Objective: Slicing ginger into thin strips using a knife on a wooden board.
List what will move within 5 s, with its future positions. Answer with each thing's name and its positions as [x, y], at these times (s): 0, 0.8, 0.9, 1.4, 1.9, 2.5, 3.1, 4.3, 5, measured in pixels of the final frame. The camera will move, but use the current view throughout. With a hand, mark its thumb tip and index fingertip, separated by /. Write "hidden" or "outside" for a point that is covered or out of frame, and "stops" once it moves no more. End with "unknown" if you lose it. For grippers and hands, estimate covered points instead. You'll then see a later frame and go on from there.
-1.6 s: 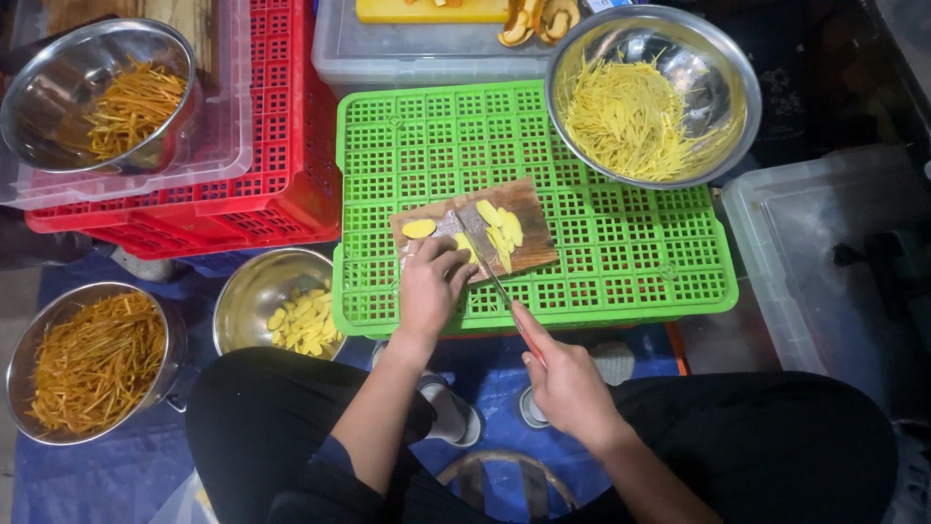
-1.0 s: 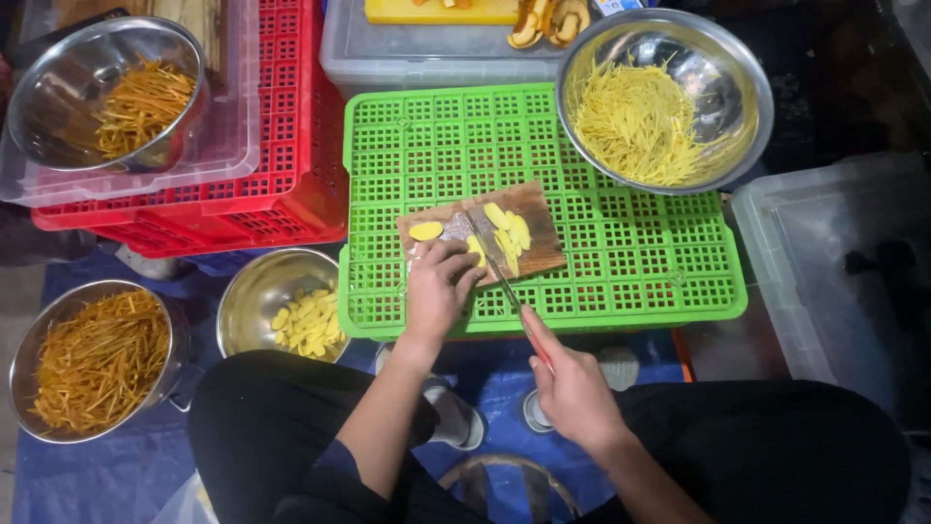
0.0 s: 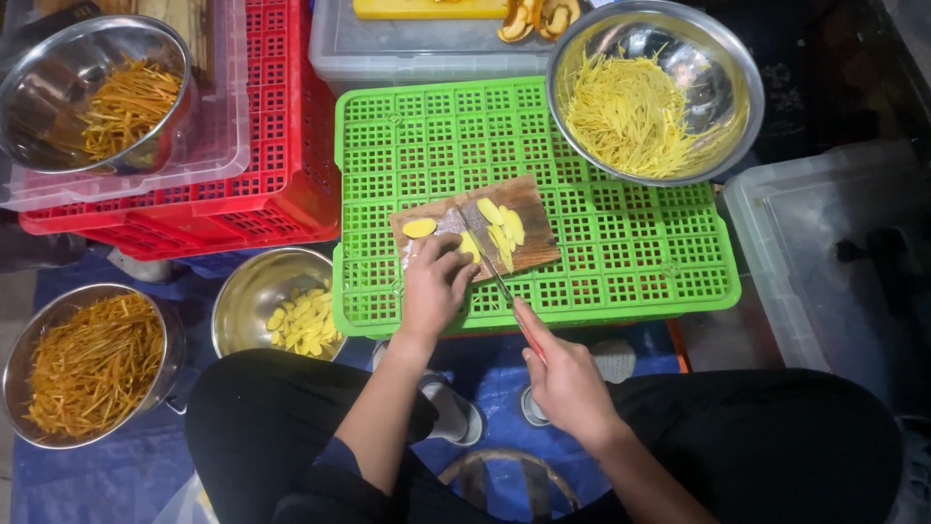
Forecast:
right hand: [527, 353]/[518, 296] [525, 359]/[517, 301] [525, 358]/[516, 302] [522, 356]/[512, 297] [524, 360]/[514, 300] [523, 355]/[512, 297] [509, 343]/[495, 283] [522, 355]/[507, 295] [532, 357]/[517, 294]

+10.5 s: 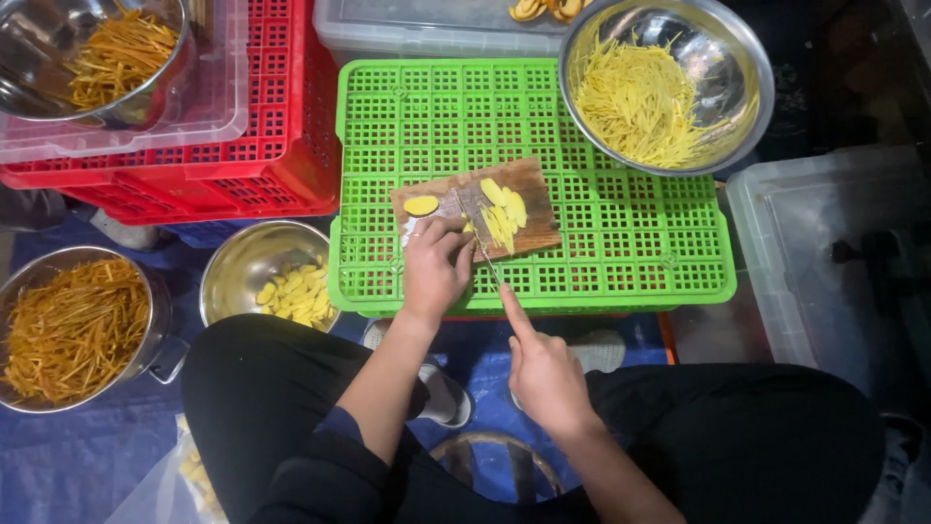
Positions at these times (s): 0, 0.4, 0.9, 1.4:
right hand: [514, 346]/[503, 285] [526, 341]/[522, 281] [520, 345]/[512, 283] [520, 329]/[514, 270]

